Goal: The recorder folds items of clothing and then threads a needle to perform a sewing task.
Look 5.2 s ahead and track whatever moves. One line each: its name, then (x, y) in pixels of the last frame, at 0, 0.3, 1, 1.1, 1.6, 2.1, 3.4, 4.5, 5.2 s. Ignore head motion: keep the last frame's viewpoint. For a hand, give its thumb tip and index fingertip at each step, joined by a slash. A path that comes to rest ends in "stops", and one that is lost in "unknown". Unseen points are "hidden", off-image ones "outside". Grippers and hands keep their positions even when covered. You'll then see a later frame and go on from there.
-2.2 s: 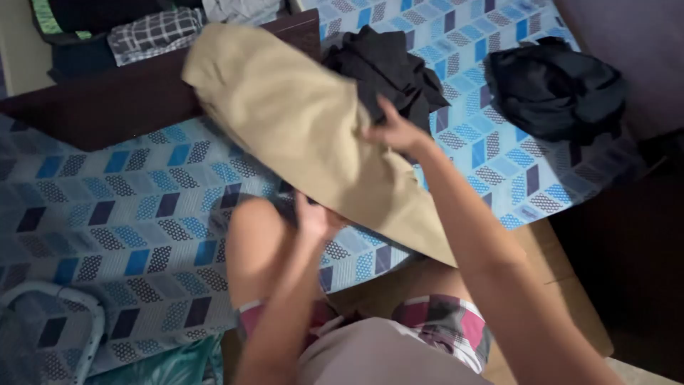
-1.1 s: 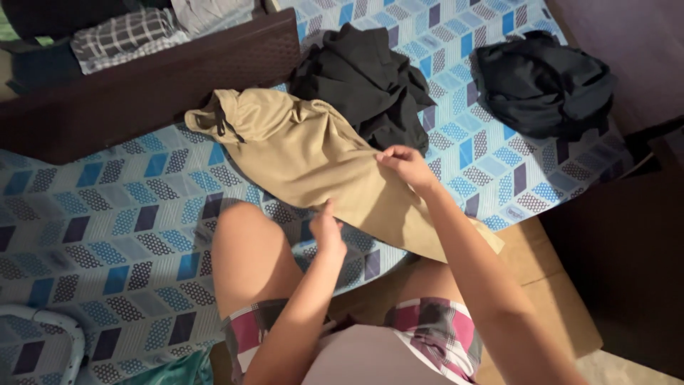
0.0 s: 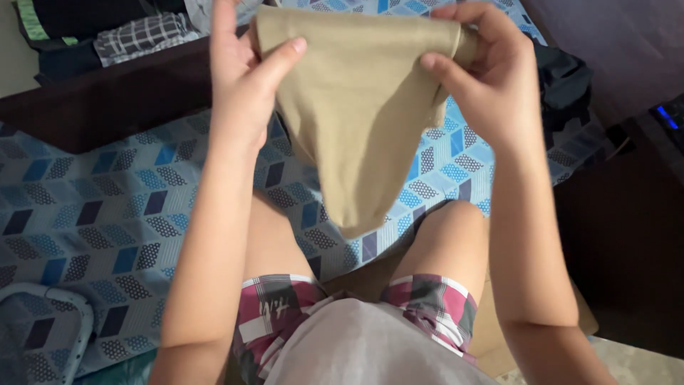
khaki pants: (358, 102) (354, 133) (345, 111) (369, 126) (367, 194) (358, 185) (366, 177) (368, 179) (364, 182)
left hand: (297, 48)/outside (349, 65)/(330, 2) (217, 153)/(208, 148) (251, 165)/(235, 154) (324, 218)/(309, 205) (332, 212)/(319, 201) (319, 187)/(323, 183) (334, 200)/(329, 195) (301, 190)/(313, 192)
right hand: (423, 55)/(440, 17) (378, 111)/(378, 22) (447, 26)/(430, 22) (474, 72)/(454, 60) (403, 187)/(398, 182) (392, 178)/(388, 175) (341, 185)/(342, 173) (353, 196)/(360, 183) (358, 185)/(362, 178)

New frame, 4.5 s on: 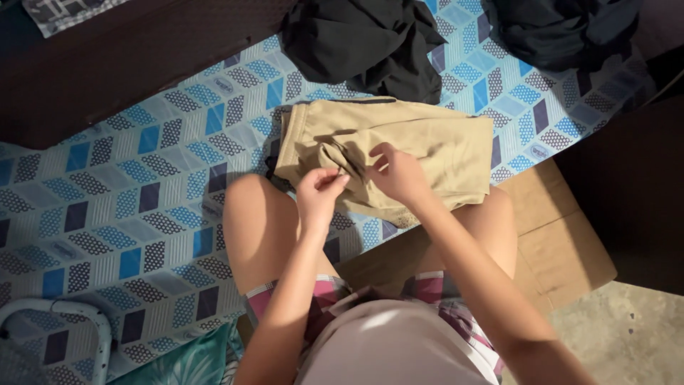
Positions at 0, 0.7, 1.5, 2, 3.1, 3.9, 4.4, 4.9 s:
khaki pants: (385, 150) (380, 154) (376, 150) (372, 151) (328, 186) (54, 36) outside outside
left hand: (346, 178)/(338, 171) (304, 167)/(317, 167) (303, 120)/(284, 96) (422, 235)/(402, 162) (316, 195)/(312, 223) outside outside outside
right hand: (368, 172)/(375, 155) (377, 162)/(381, 152) (469, 165)/(476, 157) (458, 159)/(465, 138) (315, 164)/(328, 150) outside outside outside

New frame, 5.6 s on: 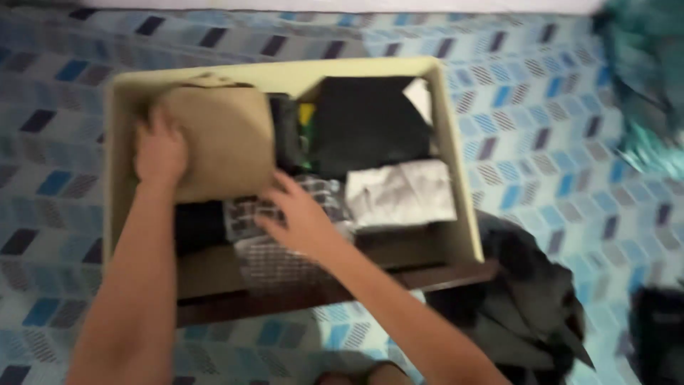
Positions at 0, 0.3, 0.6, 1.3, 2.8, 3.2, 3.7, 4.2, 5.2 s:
black trousers: (518, 305) (518, 305) (525, 298) (464, 344) (467, 365) (445, 321) (441, 345) outside (570, 341)
left hand: (177, 125)/(154, 103) (339, 248)/(334, 230) (476, 376)/(482, 362) (388, 357)/(382, 334) outside/(342, 375) outside (407, 340)/(410, 322) (400, 329)/(435, 334) outside/(411, 380)
right hand: (261, 222)/(262, 195) (485, 299)/(515, 289) (486, 325)/(508, 312) outside/(494, 380) (592, 368)/(571, 352) (532, 368)/(544, 338) outside/(502, 371) outside outside

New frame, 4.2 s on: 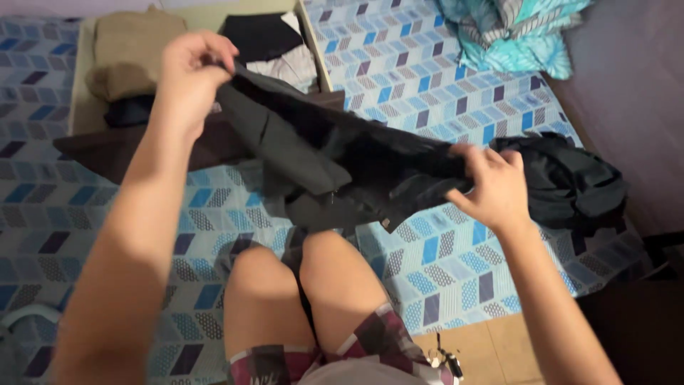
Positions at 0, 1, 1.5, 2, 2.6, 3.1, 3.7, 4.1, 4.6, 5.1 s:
black trousers: (337, 160) (392, 145) (373, 209) (363, 206) (368, 199) (370, 212) (365, 210) (365, 187) (371, 186) (375, 86)
left hand: (223, 74)/(226, 53) (278, 196)/(292, 192) (253, 272)/(264, 253) (272, 175)/(295, 182) (306, 149)/(306, 141) (339, 256)/(351, 210) (322, 264)/(347, 235) (308, 225)/(335, 187) (310, 218)/(328, 178) (295, 108)/(343, 25)
right hand: (446, 191)/(454, 154) (483, 222)/(484, 213) (525, 281)/(552, 269) (455, 177)/(460, 181) (459, 171)/(446, 174) (395, 199)/(391, 191) (381, 221)/(376, 218) (391, 224)/(360, 216) (373, 222)/(366, 217) (440, 162)/(416, 153)

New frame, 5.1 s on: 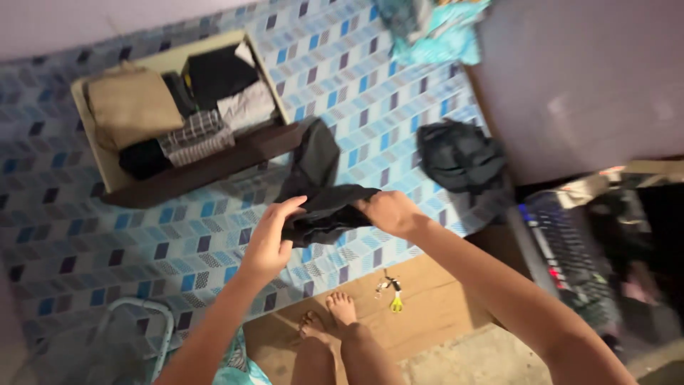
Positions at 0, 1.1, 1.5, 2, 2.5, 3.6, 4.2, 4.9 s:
black trousers: (324, 203) (420, 147) (486, 181) (461, 134) (488, 9) (358, 207) (366, 167) (366, 184)
left hand: (284, 237)/(300, 199) (329, 10)/outside (391, 165)/(409, 97) (417, 67)/(410, 19) unknown
right hand: (375, 211)/(360, 202) (586, 233)/(662, 107) outside (587, 95)/(622, 59) outside (383, 315)/(381, 306) (396, 214)/(412, 206) (379, 255)/(383, 258)

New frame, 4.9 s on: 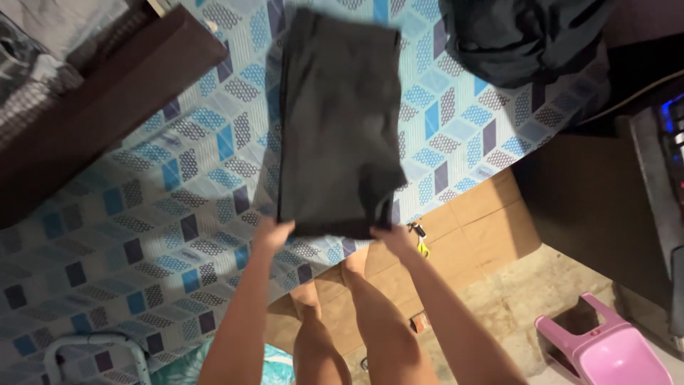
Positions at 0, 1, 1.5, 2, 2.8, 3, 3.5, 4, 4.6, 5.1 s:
black trousers: (340, 128) (298, 104) outside outside outside outside outside outside hidden hidden
shiny black garment: (524, 37) (524, 37) (524, 37) (524, 37) (524, 37) (524, 37) (524, 37) (524, 37) outside outside
left hand: (294, 224)/(284, 222) (258, 80)/(230, 85) outside outside outside outside (89, 21)/outside (332, 116)/(358, 83) (409, 144)/(410, 103) (394, 125)/(386, 85)
right hand: (372, 230)/(377, 229) (359, 86)/(358, 91) outside outside outside outside (140, 59)/(107, 12) (338, 126)/(349, 78) (440, 52)/(481, 12) (396, 74)/(411, 59)

